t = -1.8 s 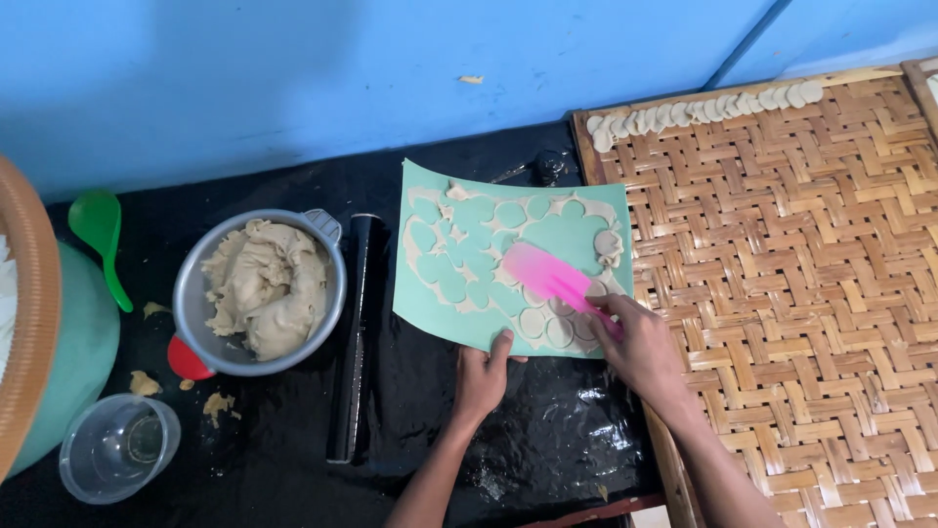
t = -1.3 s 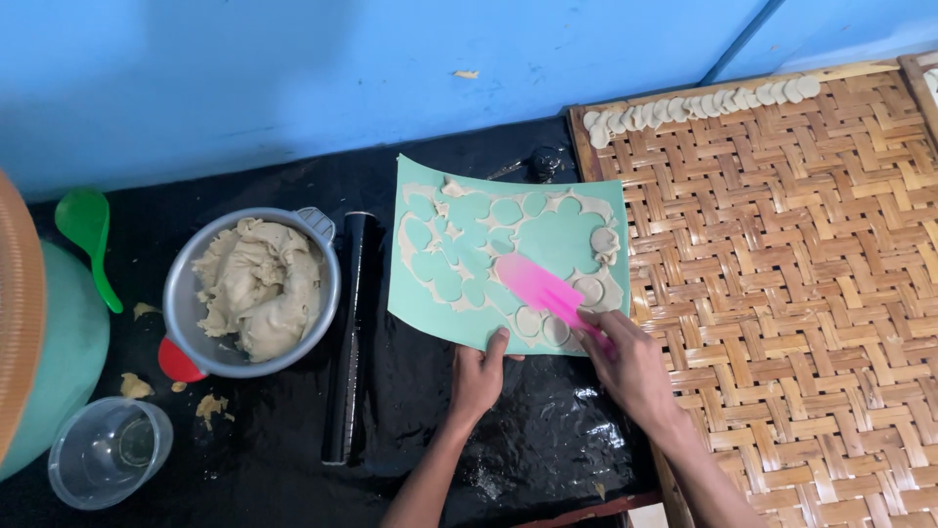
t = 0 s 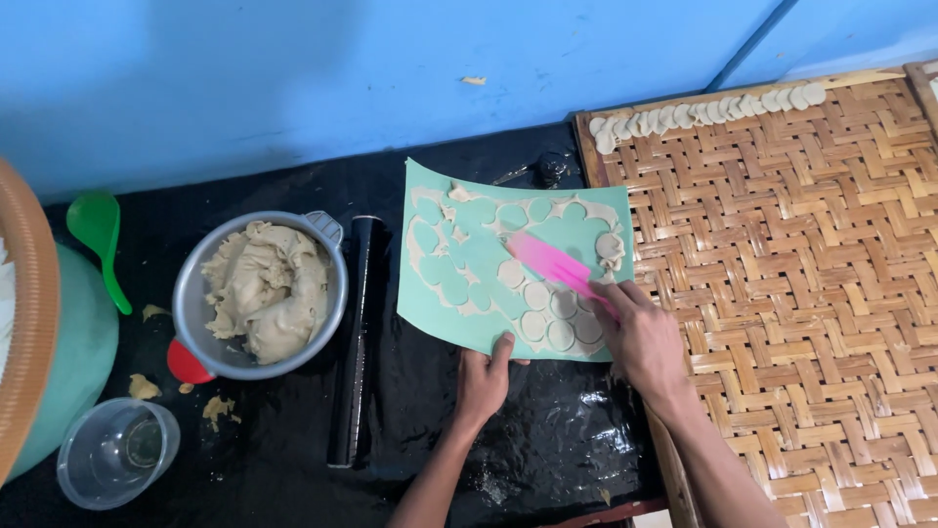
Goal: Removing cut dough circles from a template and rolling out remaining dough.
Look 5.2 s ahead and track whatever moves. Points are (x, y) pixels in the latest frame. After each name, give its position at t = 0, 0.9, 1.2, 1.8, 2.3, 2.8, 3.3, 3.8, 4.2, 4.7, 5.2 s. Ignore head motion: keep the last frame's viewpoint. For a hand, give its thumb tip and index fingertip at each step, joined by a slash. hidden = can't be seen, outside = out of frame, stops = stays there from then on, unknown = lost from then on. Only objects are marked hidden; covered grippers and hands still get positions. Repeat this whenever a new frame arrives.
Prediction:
green plastic sheet: (516, 268) (518, 272) (518, 270) (522, 269) (519, 270) (522, 272) (523, 270) (531, 287) (592, 315) (607, 325) (612, 324)
pink spatula: (560, 268) (589, 254) (587, 286) (573, 297) (584, 282) (671, 191) (671, 173) (715, 252) (745, 380) (742, 400) (746, 393)
cut dough circle: (511, 273) (511, 273) (511, 273) (511, 273) (531, 251) (628, 157) (623, 147) stops
left hand: (510, 336)/(520, 343) (512, 338)/(521, 347) (512, 339)/(523, 349) (514, 340)/(524, 350) (516, 342)/(526, 344) (516, 343)/(524, 343) (515, 342)/(524, 343) (536, 361)/(544, 358) (596, 403)/(606, 386) (605, 410)/(614, 395) (605, 408)/(614, 406)
right hand: (591, 305)/(594, 289) (613, 298)/(619, 280) (615, 323)/(625, 309) (604, 332)/(609, 319) (611, 327)/(612, 317) (683, 229)/(687, 226) (682, 209)/(691, 203) (717, 307)/(729, 290) (746, 442)/(762, 427) (740, 463)/(756, 444) (749, 451)/(762, 436)

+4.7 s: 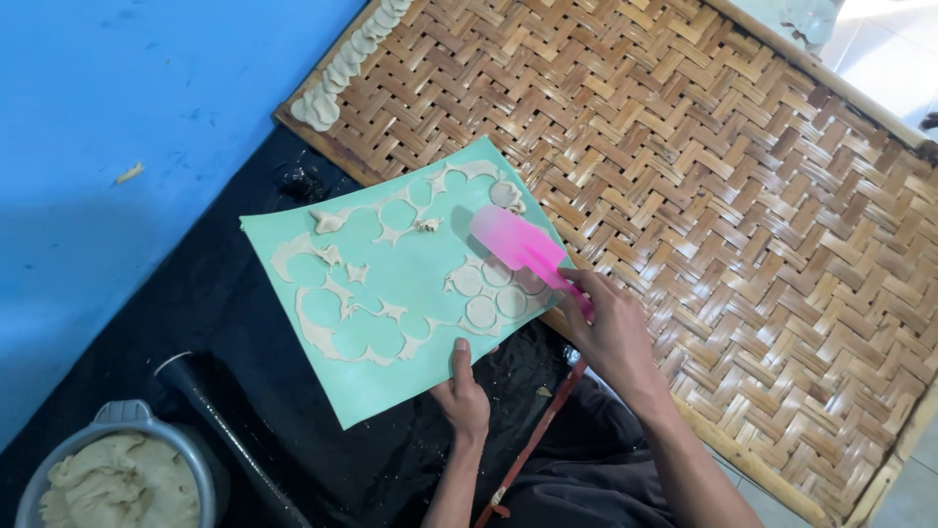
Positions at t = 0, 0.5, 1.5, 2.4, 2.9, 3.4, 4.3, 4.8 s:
pink spatula: (531, 249) (531, 240) (545, 233) (542, 236) (536, 230) (533, 200) (371, 94) (377, 93)
cut dough circle: (410, 252) (410, 252) (410, 252) (487, 233) (488, 216) (485, 184) (316, 102) (324, 107)
right hand: (561, 296)/(563, 271) (562, 281)/(565, 261) (579, 265)/(581, 252) (578, 266)/(580, 252) (576, 252)/(575, 257) (578, 225)/(573, 237) (403, 116)/(406, 102) (411, 111)/(413, 96)

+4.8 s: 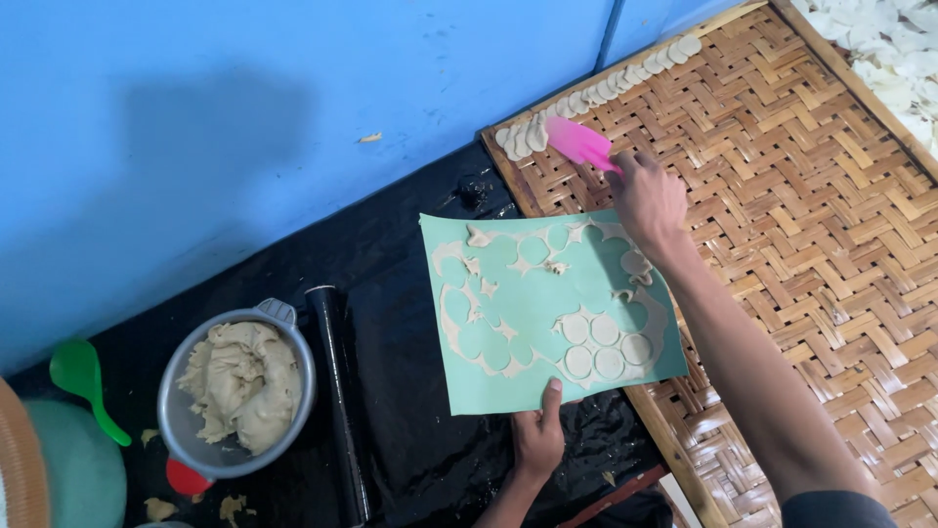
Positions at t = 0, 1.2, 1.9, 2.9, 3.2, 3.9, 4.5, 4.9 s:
green plastic sheet: (553, 309) (478, 287) (474, 291) (484, 291) stops
pink spatula: (586, 148) (639, 317) (632, 324) (565, 267) (582, 250) (545, 273) (549, 277) (538, 258)
cut dough circle: (636, 349) (636, 349) (572, 308) (511, 266) stops
left hand: (557, 385)/(565, 380) (508, 357)/(503, 342) (507, 360)/(498, 345) (506, 360)/(503, 347) stops
right hand: (609, 174)/(616, 162) (671, 359)/(677, 342) (666, 362)/(663, 348) (606, 295)/(605, 279) (611, 283)/(615, 264) (572, 305)/(578, 291) (577, 313)/(583, 296) (566, 294)/(569, 277)

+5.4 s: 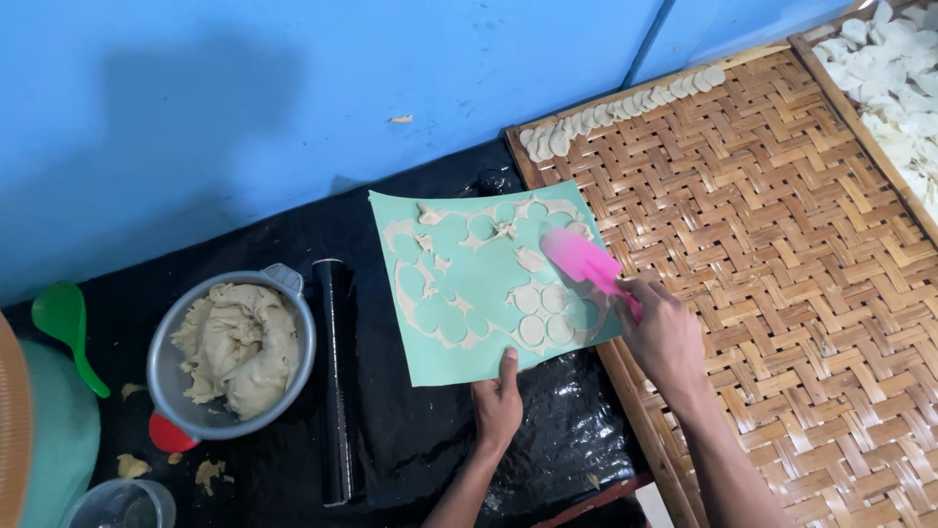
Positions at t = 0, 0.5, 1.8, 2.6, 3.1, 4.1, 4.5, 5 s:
pink spatula: (589, 264) (576, 282) (636, 156) (608, 305) (580, 302) (601, 301) (609, 304) (594, 309)
cut dough circle: (531, 260) (523, 258) (583, 137) stops
left hand: (511, 353)/(508, 343) (510, 355)/(509, 341) (513, 358)/(510, 349) (490, 343)/(491, 334) stops
right hand: (615, 298)/(623, 284) (605, 314)/(607, 304) (652, 193)/(659, 178) (638, 343)/(643, 328) (621, 335)/(617, 315) (636, 336)/(638, 318) (649, 339)/(650, 323) (628, 345)/(633, 326)

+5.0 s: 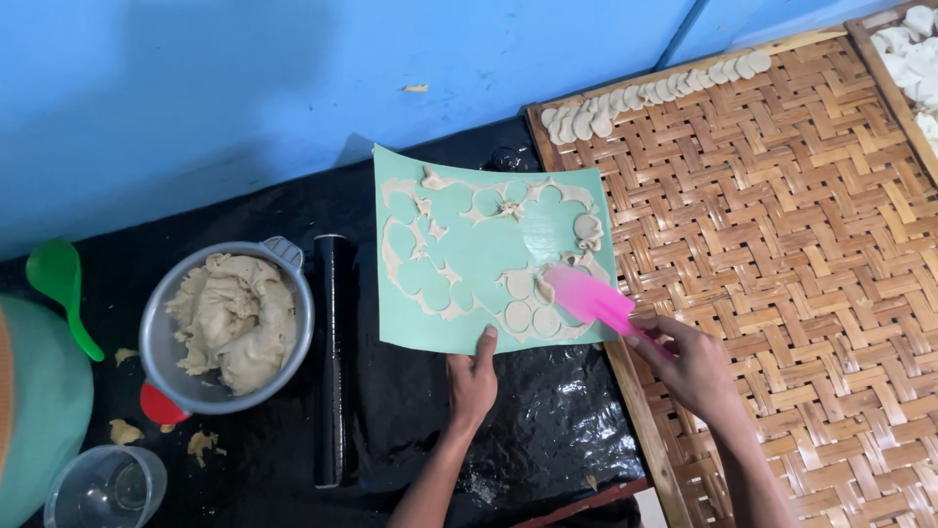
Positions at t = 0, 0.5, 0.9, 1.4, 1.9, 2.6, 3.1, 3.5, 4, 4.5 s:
pink spatula: (599, 302) (643, 234) (656, 143) (659, 137) (606, 277) (599, 328) (601, 320) (658, 220) (664, 135) (673, 131)
cut dough circle: (544, 287) (600, 204) (622, 113) (615, 118) stops
cut dough circle: (545, 320) (545, 320) (545, 320) (545, 320) (545, 320) (539, 320) (555, 301) (624, 191) (625, 105) (626, 112)
left hand: (491, 331)/(494, 324) (490, 332)/(492, 322) (491, 326)/(492, 320) (491, 324)/(493, 320) (491, 325)/(506, 332) stops
right hand: (632, 341)/(639, 323) (667, 281)/(662, 280) (671, 181)/(675, 180) (673, 171)/(686, 162) (642, 313)/(645, 295) (640, 362)/(642, 343) (642, 357)/(633, 354) (682, 269)/(677, 264) (677, 172)/(684, 170) (691, 172)/(699, 156)

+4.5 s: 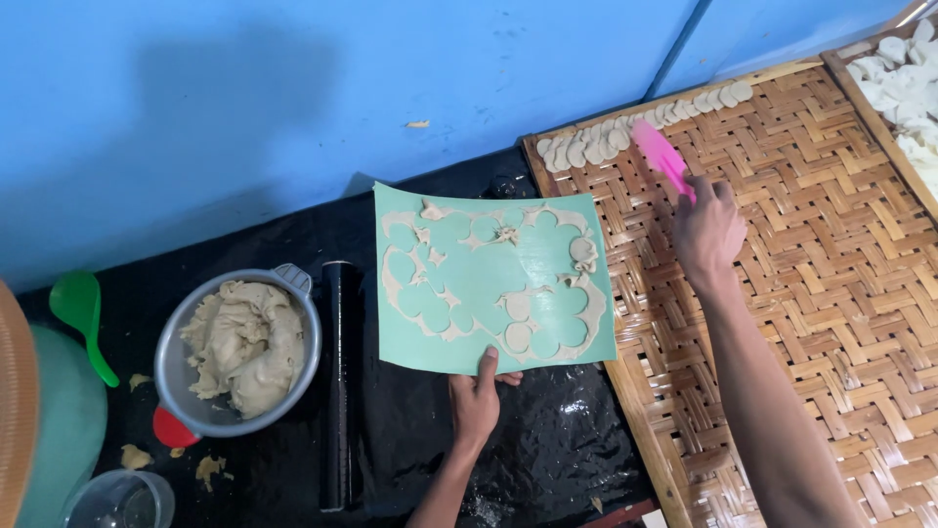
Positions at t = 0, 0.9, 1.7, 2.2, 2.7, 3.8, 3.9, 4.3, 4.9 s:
pink spatula: (664, 157) (587, 333) (576, 311) (557, 307) (564, 296) (584, 315) (576, 316) (568, 319) (623, 290)
cut dough circle: (517, 305) (517, 305) (517, 305) (517, 305) (517, 305) (517, 305) (517, 305) (519, 301) (579, 262)
right hand: (683, 195)/(690, 180) (622, 365)/(626, 344) (603, 343)/(612, 326) (593, 338)/(595, 321) (599, 326)/(600, 311) (614, 351)/(623, 339) (608, 352)/(616, 337) (604, 354)/(609, 346) (655, 337)/(650, 334)

